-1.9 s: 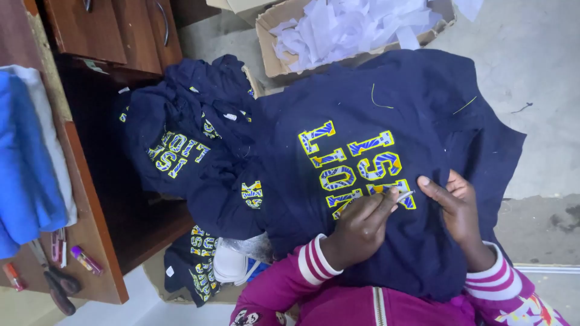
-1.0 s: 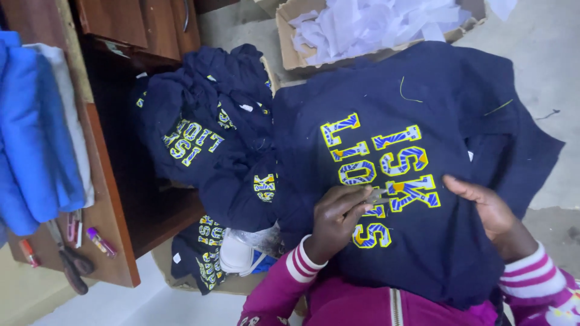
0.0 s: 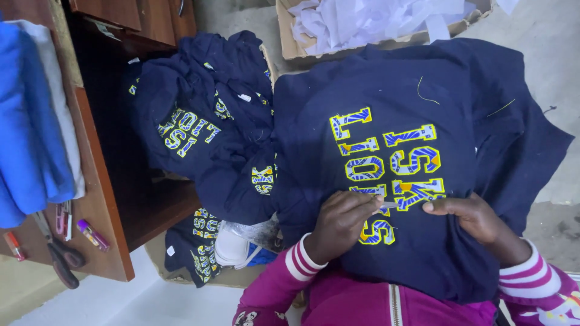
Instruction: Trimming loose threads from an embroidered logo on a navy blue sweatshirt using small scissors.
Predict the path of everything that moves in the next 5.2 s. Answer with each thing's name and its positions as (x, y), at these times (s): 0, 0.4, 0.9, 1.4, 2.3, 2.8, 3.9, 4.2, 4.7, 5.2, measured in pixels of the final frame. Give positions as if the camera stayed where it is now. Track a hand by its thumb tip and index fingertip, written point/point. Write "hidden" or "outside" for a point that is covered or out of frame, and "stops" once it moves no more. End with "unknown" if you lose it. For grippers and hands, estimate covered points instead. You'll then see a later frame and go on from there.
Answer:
small metal thread snips: (384, 205) (378, 214) (340, 147) (390, 258) (355, 189) (357, 187) (359, 184) (358, 187) (369, 188) (357, 185)
left hand: (373, 208)/(382, 202) (380, 223)/(383, 200) (353, 150)/(362, 155) (382, 246)/(409, 235) (353, 198)/(347, 180) (351, 198)/(351, 182) (346, 198)/(354, 179) (355, 200)/(353, 182) (363, 198)/(357, 181) (356, 196)/(349, 179)
right hand: (434, 215)/(424, 208) (439, 219)/(431, 208) (457, 242)/(434, 220) (434, 182)/(413, 180) (423, 180)/(408, 171) (425, 179)/(411, 168) (430, 185)/(424, 172) (424, 174)/(418, 163) (431, 184)/(424, 175) (431, 183)/(422, 176)

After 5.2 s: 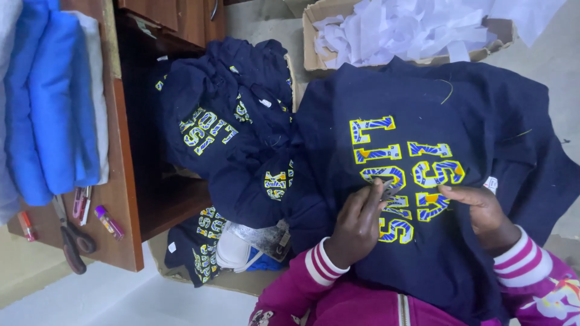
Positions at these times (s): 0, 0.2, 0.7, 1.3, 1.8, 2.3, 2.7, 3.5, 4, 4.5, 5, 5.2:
navy sweatshirt with ISK LIONS logo: (430, 173) (433, 173) (434, 174) (435, 179) (433, 178) (432, 179) (431, 175) (430, 175) (437, 176) (419, 184) (437, 178) (434, 180)
small metal thread snips: (385, 191) (387, 190) (387, 190) (384, 188) (394, 187) (395, 186) (399, 185) (364, 183) (368, 203) (372, 222) (387, 241) (382, 248)
left hand: (383, 202)/(378, 184) (370, 205)/(382, 186) (376, 202)/(379, 185) (377, 198)/(378, 182) (391, 193)/(392, 177) (388, 192)/(394, 176) (392, 193)/(394, 172) (362, 194)/(363, 169) (395, 292)/(414, 289) (367, 232)/(372, 213) (380, 246)/(390, 231) (368, 244)/(380, 239)
right hand: (451, 199)/(442, 192) (451, 204)/(441, 191) (451, 203)/(443, 193) (450, 203)/(442, 191) (453, 208)/(445, 196) (450, 205)/(442, 194) (446, 201)/(440, 190) (440, 194)/(414, 185) (453, 217)/(441, 211) (400, 266)/(388, 222) (439, 249)/(430, 233) (432, 235)/(415, 217)

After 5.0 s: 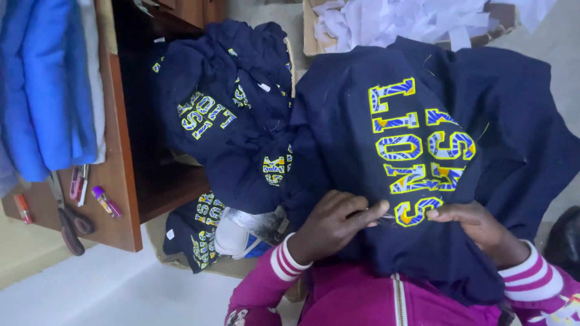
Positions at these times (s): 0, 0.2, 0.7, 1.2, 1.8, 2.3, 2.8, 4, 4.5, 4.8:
navy sweatshirt with ISK LIONS logo: (433, 158) (430, 161) (426, 164) (425, 164) (426, 166) (424, 169) (400, 183) (431, 159) (431, 162) (424, 165)
small metal thread snips: (382, 216) (378, 223) (377, 224) (381, 223) (375, 223) (376, 228) (366, 240) (335, 201) (375, 205) hidden
left hand: (376, 222)/(385, 206) (364, 220)/(376, 214) (362, 218)/(374, 218) (369, 220)/(380, 218) (362, 219)/(375, 216) (362, 222)/(375, 221) (356, 237)/(367, 234) (339, 206)/(333, 178) (376, 217)/(368, 192) (393, 249)/(412, 242)
right hand: (434, 228)/(425, 213) (427, 215)/(411, 198) (424, 221)/(414, 209) (420, 219)/(404, 202) (432, 227)/(420, 223) (424, 223)/(414, 215) (413, 231)/(401, 232) (434, 203)/(420, 197) (422, 224)/(412, 214) (414, 216)/(404, 225)

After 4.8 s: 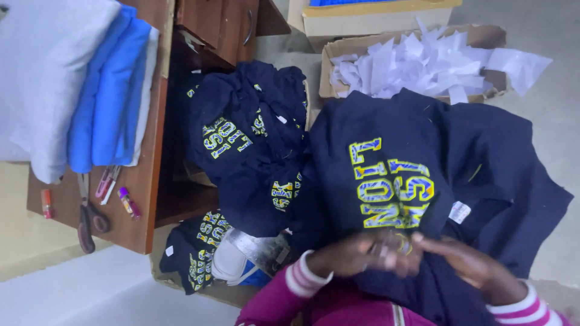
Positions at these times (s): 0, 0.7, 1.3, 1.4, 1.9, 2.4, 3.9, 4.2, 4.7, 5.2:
navy sweatshirt with ISK LIONS logo: (424, 193) (413, 175) (440, 217) (437, 239) (436, 231) (434, 235) (440, 223) (441, 223) (442, 230) (445, 234)
small metal thread snips: hidden hidden (356, 203) (364, 237) (362, 229) (360, 222) (406, 272) (403, 264) (408, 267) (402, 268)
left hand: (394, 261)/(412, 258) (327, 124)/(316, 101) (367, 207)/(377, 211) (379, 237)/(395, 228) (407, 311)/(421, 308) (384, 226)/(387, 212) (399, 284)/(398, 256) (395, 277)/(394, 257) (397, 280)/(400, 261) (397, 277)/(392, 261)
right hand: (414, 239)/(406, 247) (395, 180)/(397, 157) (479, 264)/(455, 255) (491, 274)/(475, 263) (458, 251)/(449, 235) (451, 257)/(448, 228) (471, 259)/(452, 238) (471, 264)/(459, 243) (457, 270)/(457, 249) (465, 275)/(463, 256)

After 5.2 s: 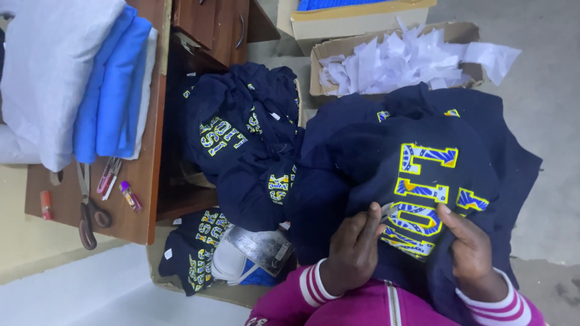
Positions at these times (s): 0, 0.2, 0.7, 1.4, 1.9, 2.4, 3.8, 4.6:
small metal thread snips: (384, 215) (387, 213) (389, 226) (382, 219) (387, 218) (380, 219) (373, 223) (374, 226)
left hand: (380, 225)/(374, 207) (377, 222)/(379, 208) (381, 237)/(378, 216) (380, 232)/(374, 211) (378, 228)/(379, 212) (375, 228)/(372, 211) (359, 226)/(367, 212) (360, 228)/(368, 215)
right hand: (444, 229)/(440, 212) (445, 215)/(437, 202) (448, 222)/(448, 203) (447, 215)/(440, 199) (446, 214)/(438, 198) (443, 243)/(438, 227) (444, 247)/(439, 237) (444, 237)/(437, 210)

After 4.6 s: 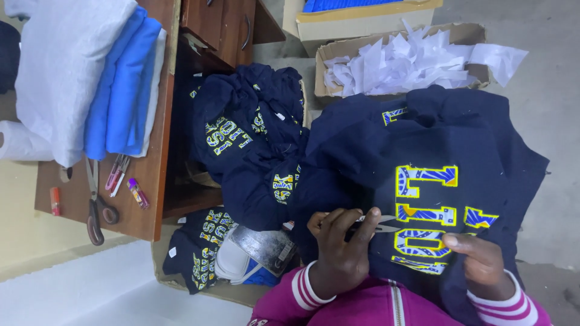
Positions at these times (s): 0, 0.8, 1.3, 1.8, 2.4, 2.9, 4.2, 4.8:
small metal thread snips: (381, 224) (385, 225) (380, 224) (382, 223) (378, 224) (378, 223) (382, 226) (368, 217)
right hand: (451, 237)/(444, 211) (449, 236)/(442, 208) (449, 243)/(443, 222) (454, 255)/(445, 241) (455, 258)/(444, 245) (454, 256)/(443, 244) (452, 258)/(442, 248) (451, 259)/(440, 249)

